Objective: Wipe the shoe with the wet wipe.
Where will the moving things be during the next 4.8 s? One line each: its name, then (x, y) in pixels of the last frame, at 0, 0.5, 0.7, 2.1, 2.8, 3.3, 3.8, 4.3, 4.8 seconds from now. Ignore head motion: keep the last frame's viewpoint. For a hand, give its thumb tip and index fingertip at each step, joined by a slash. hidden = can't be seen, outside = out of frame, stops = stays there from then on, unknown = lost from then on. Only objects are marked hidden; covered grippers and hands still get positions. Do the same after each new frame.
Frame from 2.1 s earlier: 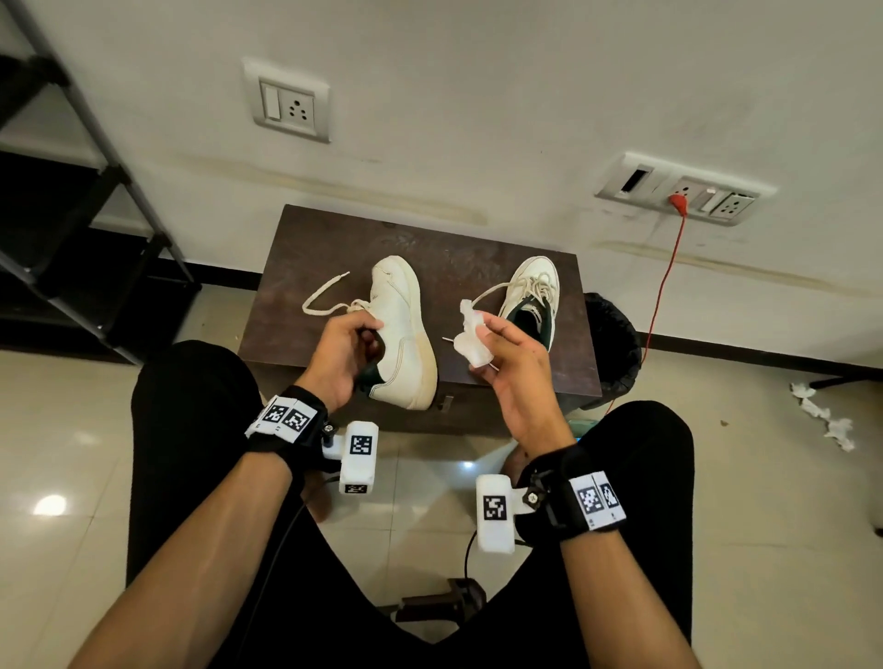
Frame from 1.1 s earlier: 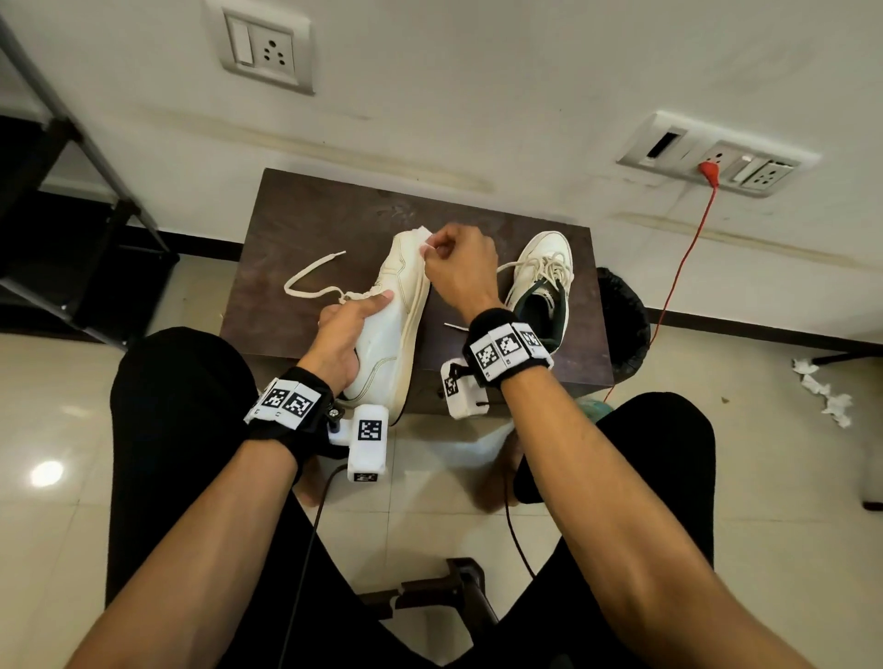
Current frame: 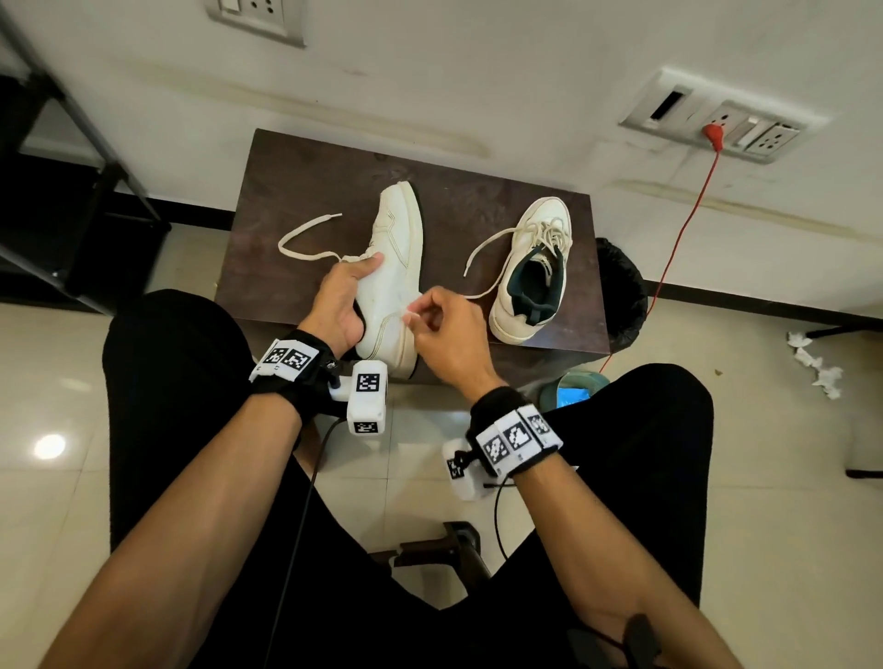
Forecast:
white sneaker with green lining: (392, 279) (392, 274) (392, 273) (408, 227) (404, 254) (386, 235) (379, 224) (379, 231) (415, 294)
white wet wipe: (411, 317) (411, 338) (406, 385) (510, 147) (499, 241) (492, 220) (487, 223) (465, 233) (437, 229)
left hand: (386, 261)/(393, 267) (385, 259)/(391, 265) (384, 257)/(387, 260) (409, 232)/(406, 206) (412, 237)/(419, 231) (401, 228)/(400, 210) (414, 238)/(395, 207) (410, 253)/(393, 218) (416, 257)/(433, 251)
right hand: (408, 319)/(411, 318) (414, 337)/(416, 336) (412, 388)/(411, 389) (521, 150)/(523, 153) (504, 246)/(507, 246) (495, 230)/(497, 228) (495, 227)/(489, 224) (467, 243)/(469, 244) (437, 233)/(440, 236)

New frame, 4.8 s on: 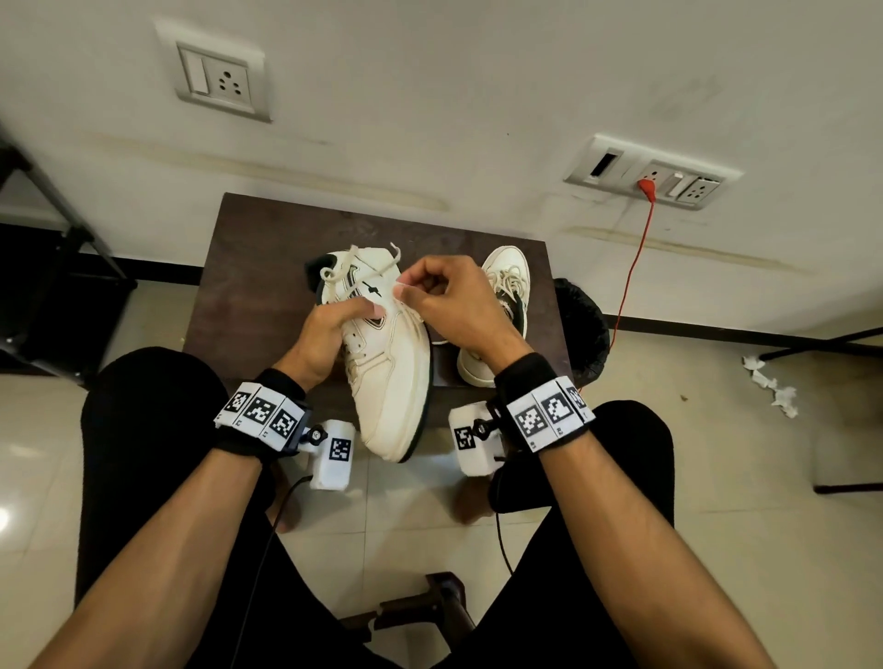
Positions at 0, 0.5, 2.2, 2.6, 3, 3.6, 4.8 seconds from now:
white sneaker with green lining: (379, 348) (380, 359) (327, 299) (328, 280) (323, 257) (376, 260) (398, 280)
white wet wipe: (399, 286) (400, 288) (399, 292) (416, 281) (381, 260) (389, 305) (512, 332)
left hand: (380, 312)/(396, 306) (378, 296)/(397, 294) (315, 281)/(341, 286) (318, 271)/(349, 256) (315, 271)/(347, 245) (335, 267)/(366, 255) (428, 286)/(439, 280)
right hand: (398, 289)/(402, 292) (407, 291)/(410, 293) (400, 287)/(397, 282) (420, 274)/(420, 271) (383, 258)/(384, 252) (402, 295)/(398, 287) (526, 332)/(518, 324)

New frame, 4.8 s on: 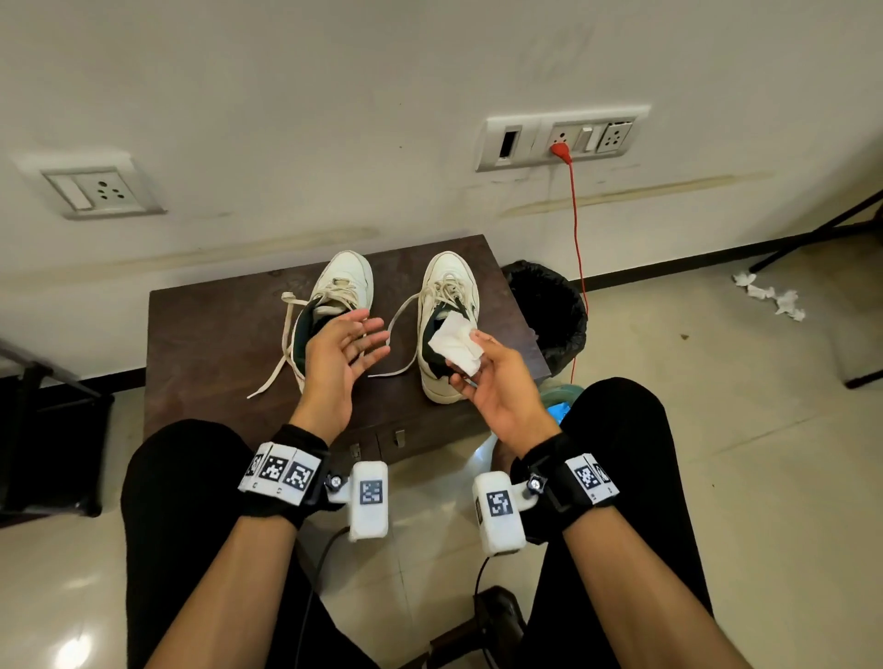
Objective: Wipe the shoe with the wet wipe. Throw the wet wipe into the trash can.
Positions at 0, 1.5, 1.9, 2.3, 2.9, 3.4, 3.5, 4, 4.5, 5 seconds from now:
white sneaker with green lining: (447, 317) (449, 320) (449, 320) (445, 324) (448, 323) (448, 322) (449, 322) (446, 323) (434, 334) (415, 388)
white wet wipe: (457, 343) (530, 359) (534, 355) (521, 349) (563, 318) (577, 320) (578, 315) hidden hidden hidden
left hand: (357, 325)/(369, 315) (462, 394)/(472, 359) (454, 383)/(464, 357) (462, 385)/(464, 364) (475, 377)/(480, 365) (474, 379)/(482, 365) (475, 379)/(482, 366) (471, 385)/(478, 363) (453, 405)/(462, 376) (453, 461)/(448, 448)
right hand: (470, 339)/(461, 334) (539, 349)/(532, 344) (539, 348)/(535, 343) (528, 351)/(524, 347) (576, 304)/(564, 307) (576, 318)/(579, 318) (577, 313)/(581, 314) (584, 304)/(579, 306) (481, 346)/(487, 365) (429, 406)/(448, 390)

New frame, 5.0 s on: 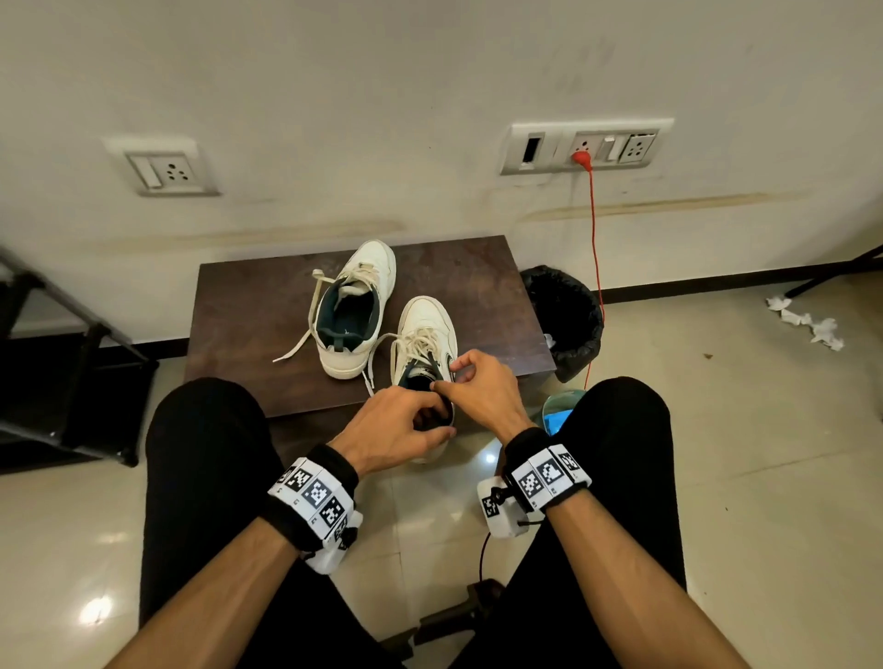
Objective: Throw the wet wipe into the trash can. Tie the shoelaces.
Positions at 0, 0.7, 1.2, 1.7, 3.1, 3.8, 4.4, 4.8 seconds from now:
left hand: (449, 429)/(446, 419) (417, 383)/(414, 346) (409, 357)/(402, 337) (410, 371)/(407, 346) (409, 366)/(409, 338) (387, 365)/(400, 346) (419, 348)/(413, 345) (420, 355)/(412, 336)
right hand: (434, 382)/(453, 370) (440, 376)/(451, 362) (424, 359)/(433, 346) (446, 334)/(442, 334) (426, 358)/(431, 337) (443, 358)/(445, 332) (443, 351)/(453, 327) (436, 349)/(438, 324)

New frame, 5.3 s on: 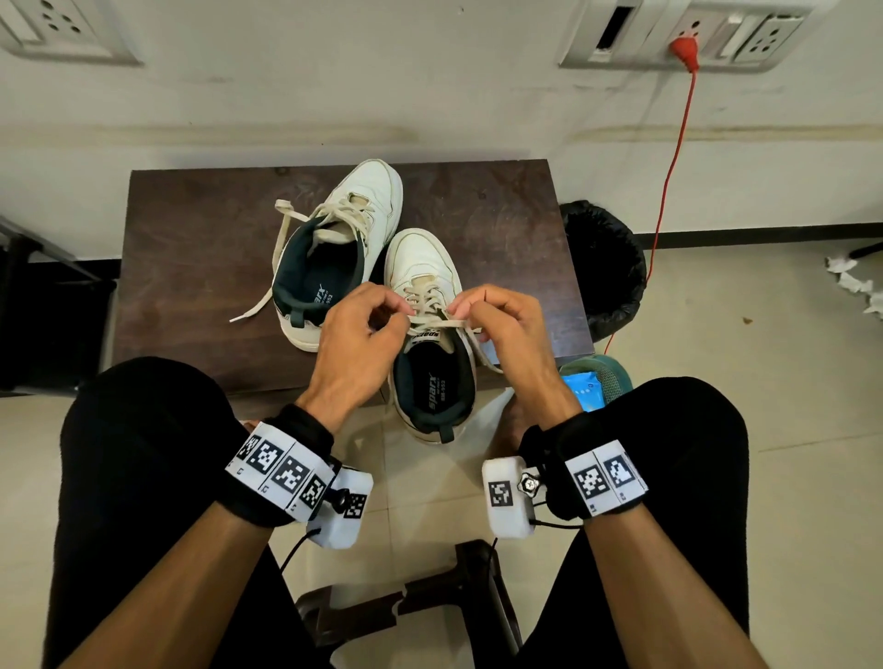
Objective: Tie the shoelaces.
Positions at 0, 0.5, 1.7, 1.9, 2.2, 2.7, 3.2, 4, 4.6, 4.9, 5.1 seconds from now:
left hand: (399, 313)/(412, 314) (395, 308)/(410, 308) (401, 305)/(403, 309) (399, 306)/(402, 313) (400, 305)/(403, 309) (405, 310)/(406, 308) (402, 316)/(401, 303) (393, 313)/(404, 314) (401, 309)/(409, 303) (382, 296)/(393, 299) (405, 312)/(408, 298)

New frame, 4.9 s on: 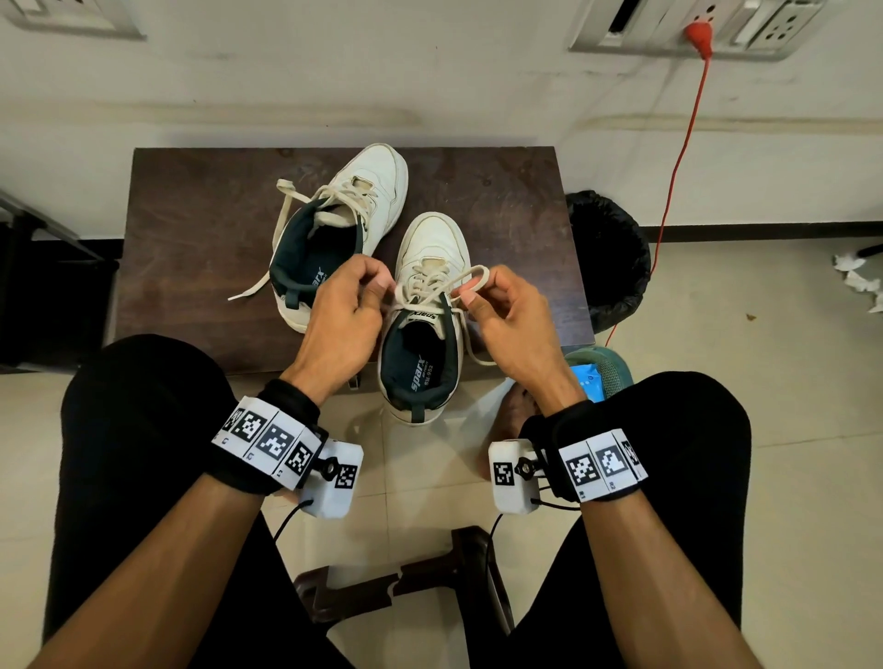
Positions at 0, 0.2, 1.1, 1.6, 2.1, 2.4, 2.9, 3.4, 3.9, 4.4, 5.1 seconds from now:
left hand: (383, 280)/(394, 283) (406, 296)/(410, 283) (408, 291)/(404, 276) (381, 285)/(391, 286) (390, 284)/(395, 287) (388, 282)/(392, 287) (396, 297)/(402, 289) (395, 304)/(396, 316) (371, 287)/(371, 290) (384, 293)/(391, 300) (378, 288)/(387, 297)
right hand: (465, 293)/(462, 289) (459, 294)/(458, 291) (458, 296)/(458, 296) (461, 295)/(456, 291) (463, 292)/(457, 292) (468, 291)/(461, 290) (460, 296)/(464, 291) (457, 318)/(459, 323) (480, 301)/(490, 292) (472, 299)/(467, 303) (479, 301)/(474, 304)

